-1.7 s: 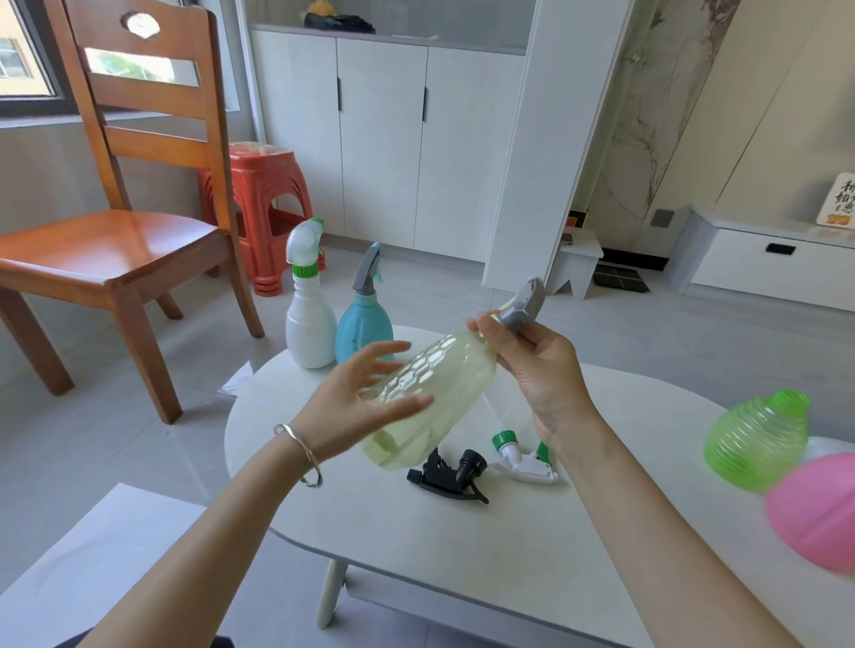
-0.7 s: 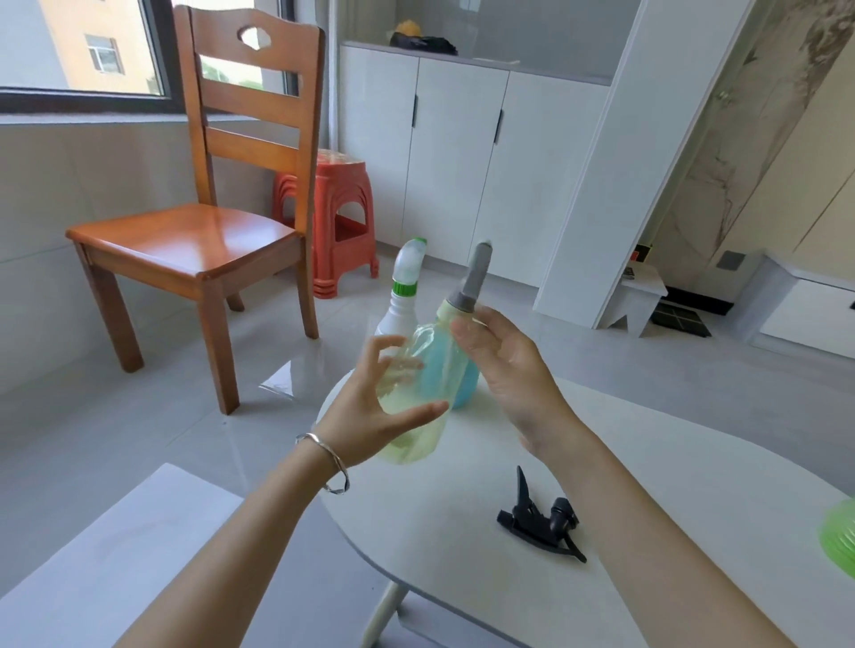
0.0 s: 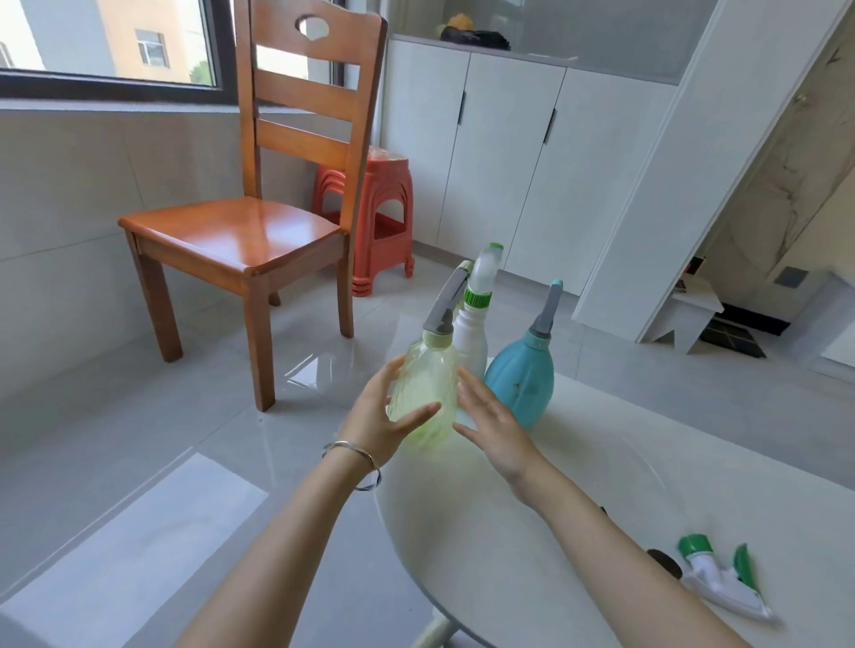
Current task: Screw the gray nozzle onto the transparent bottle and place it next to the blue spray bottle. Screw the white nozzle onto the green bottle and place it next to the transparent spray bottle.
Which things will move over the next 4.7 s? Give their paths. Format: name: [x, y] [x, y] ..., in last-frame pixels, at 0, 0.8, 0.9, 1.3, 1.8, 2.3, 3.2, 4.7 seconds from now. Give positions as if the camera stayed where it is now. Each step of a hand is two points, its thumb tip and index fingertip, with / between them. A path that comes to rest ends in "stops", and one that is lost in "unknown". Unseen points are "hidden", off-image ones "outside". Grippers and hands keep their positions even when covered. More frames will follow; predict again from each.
green ribbed bottle: outside outside outside outside outside outside outside [609, 447]
white nozzle with green trigger: [724, 580] [724, 580] [724, 580] [724, 580] [724, 580] [724, 580] [724, 580] [786, 525]
left hand: [441, 405]/[417, 356] [443, 398]/[413, 349] [442, 398]/[411, 349] [438, 376]/[396, 331] [654, 506]/[617, 419] [848, 562]/[789, 473] outside/[822, 494] [697, 532]/[639, 428]
right hand: [456, 384]/[454, 359] [460, 374]/[453, 352] [460, 374]/[453, 352] [497, 391]/[487, 364] [783, 517]/[774, 452] outside outside [779, 537]/[777, 511]

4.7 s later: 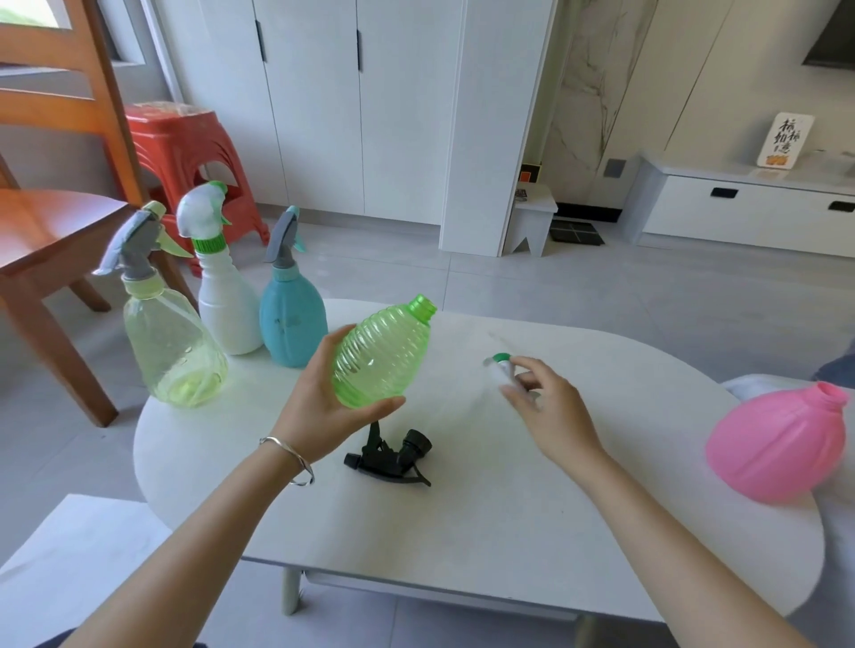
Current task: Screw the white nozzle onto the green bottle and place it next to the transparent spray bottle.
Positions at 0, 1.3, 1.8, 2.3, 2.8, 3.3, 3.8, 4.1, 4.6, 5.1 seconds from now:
green ribbed bottle: [382, 354] [403, 386] [407, 388] [415, 373] [414, 375] [412, 368] [406, 369] [394, 374] [391, 370] [395, 376]
white nozzle with green trigger: [509, 373] [522, 372] [520, 366] [529, 370] [523, 371] [523, 364] [514, 368] [502, 371] [499, 365] [501, 364]
left hand: [402, 401]/[364, 329] [405, 426]/[389, 350] [378, 361]/[399, 372] [405, 397]/[391, 329] [402, 404]/[380, 336] [394, 385]/[392, 346] [387, 398]/[372, 316] [373, 351]/[368, 331] [350, 335]/[367, 323] [347, 336]/[361, 322]
right hand: [502, 384]/[505, 364] [497, 368]/[492, 359] [497, 372]/[485, 351] [491, 367]/[492, 360] [486, 368]/[487, 362] [489, 363]/[489, 353] [483, 369]/[478, 360] [464, 368]/[470, 371] [466, 365]/[462, 360] [465, 362]/[465, 358]

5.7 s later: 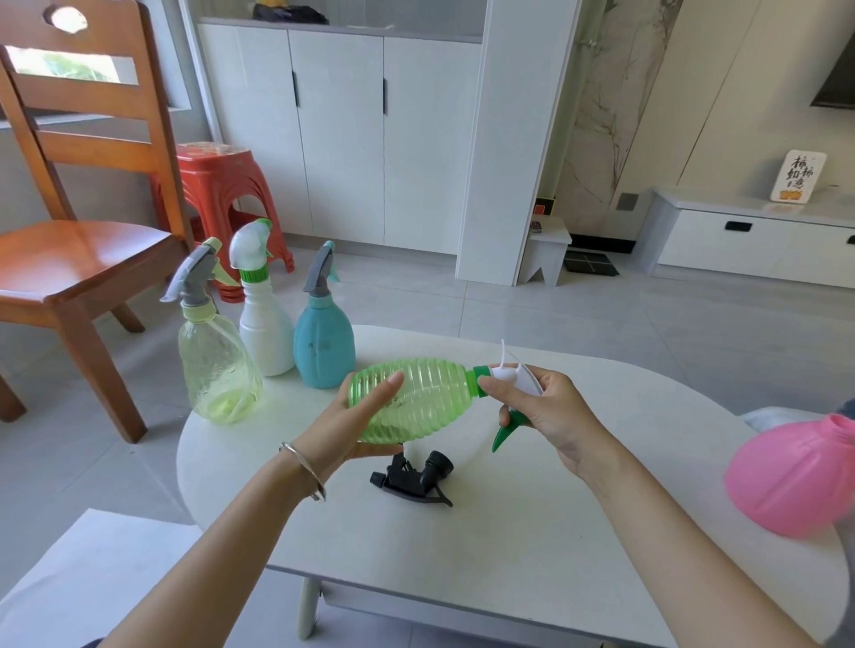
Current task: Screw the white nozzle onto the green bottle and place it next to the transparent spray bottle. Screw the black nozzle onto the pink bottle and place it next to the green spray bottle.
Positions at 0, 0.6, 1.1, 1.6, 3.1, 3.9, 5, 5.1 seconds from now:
green ribbed bottle: [413, 398] [405, 391] [384, 377] [367, 373] [281, 392] stops
white nozzle with green trigger: [516, 383] [509, 380] [468, 322] [433, 307] [283, 317] [272, 317] stops
left hand: [405, 380]/[384, 368] [402, 392]/[375, 358] [369, 384]/[365, 354] [380, 409]/[340, 337] [229, 369]/[196, 344] [215, 360]/[165, 332] [603, 436]/[556, 379] [611, 441]/[566, 383]
right hand: [479, 382]/[483, 378] [478, 376]/[474, 373] [466, 349]/[504, 304] [366, 356]/[380, 338] [259, 408]/[289, 349] [279, 396]/[308, 340] [710, 445]/[792, 376] [733, 449]/[831, 384]

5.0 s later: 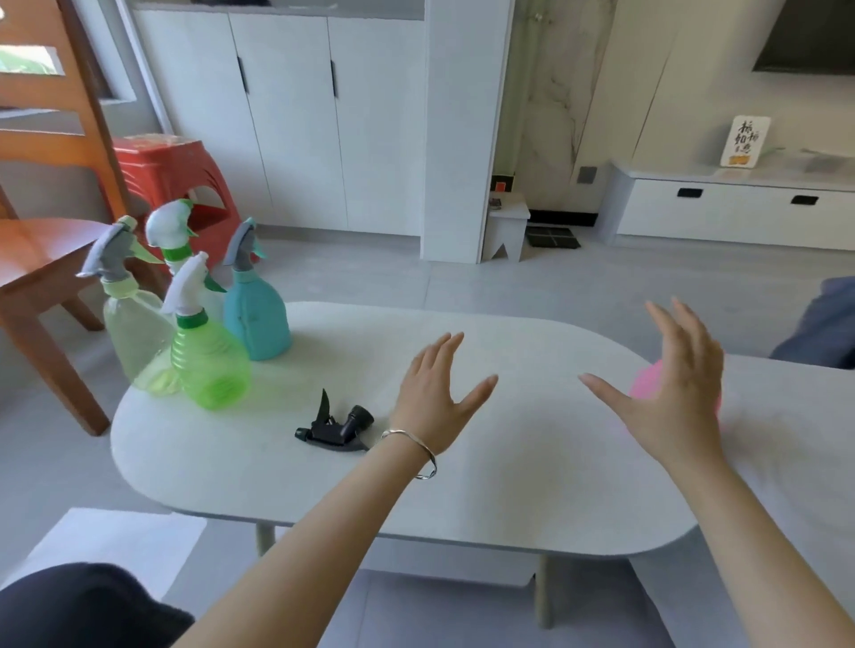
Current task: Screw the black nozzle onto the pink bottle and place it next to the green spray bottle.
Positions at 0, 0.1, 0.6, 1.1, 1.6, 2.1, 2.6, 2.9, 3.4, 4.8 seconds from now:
pink bottle: [649, 383] [649, 383] [668, 396] [504, 349] [306, 336] [277, 331] [292, 336] [312, 352] [315, 365] [328, 357]
black spray nozzle: [334, 430] [334, 430] [334, 430] [334, 430] [334, 430] [333, 430] [402, 344] [485, 309] [494, 296] [415, 310]
left hand: [492, 375]/[458, 330] [500, 379]/[468, 333] [512, 383]/[479, 341] [504, 401]/[462, 329] [321, 381]/[282, 312] [297, 376]/[254, 314] [309, 379]/[269, 317] [324, 393]/[288, 331] [322, 406]/[293, 344] [301, 351]/[320, 336]
right hand: [584, 374]/[647, 307] [606, 378]/[683, 313] [632, 400]/[710, 358] [479, 358]/[532, 309] [355, 403]/[377, 354] [338, 443]/[340, 411] [401, 364]/[402, 347] [489, 307]/[470, 305] [490, 302]/[478, 298] [390, 337]/[392, 326]

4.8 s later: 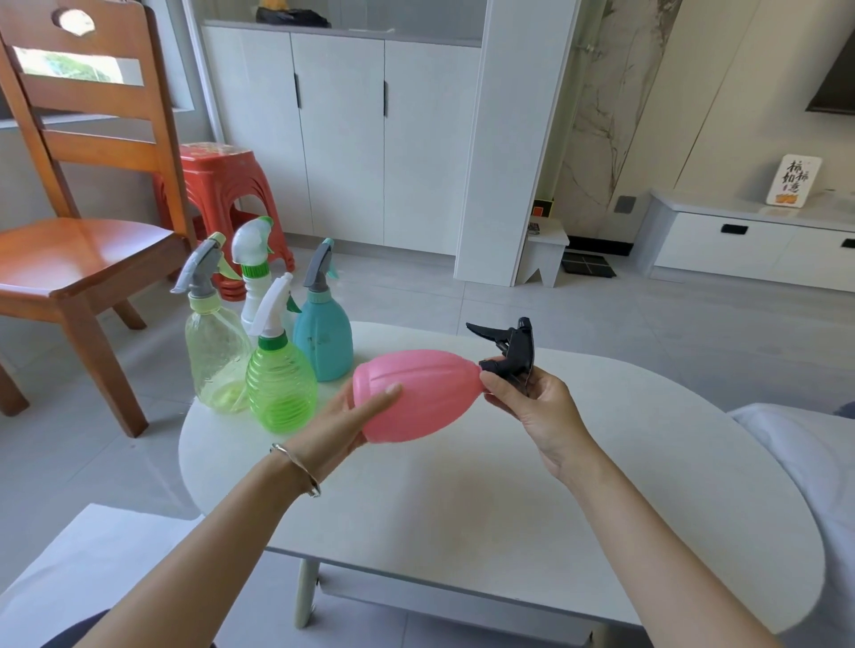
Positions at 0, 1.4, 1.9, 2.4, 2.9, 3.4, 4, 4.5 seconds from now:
pink bottle: [418, 394] [416, 394] [418, 388] [389, 393] [187, 394] [196, 439] [203, 430] [191, 432]
black spray nozzle: [510, 351] [504, 346] [506, 335] [469, 321] [209, 281] [204, 349] [211, 341] [193, 342]
left hand: [403, 390]/[404, 369] [392, 387]/[395, 368] [381, 370]/[394, 368] [407, 434]/[378, 351] [222, 422]/[175, 341] [226, 452]/[184, 393] [237, 441]/[187, 390] [203, 442]/[153, 382]
right hand: [481, 377]/[483, 365] [480, 363]/[473, 355] [478, 342]/[457, 339] [426, 349]/[421, 336] [202, 365]/[212, 330] [204, 411]/[219, 379] [234, 418]/[240, 394] [244, 408]/[252, 383]

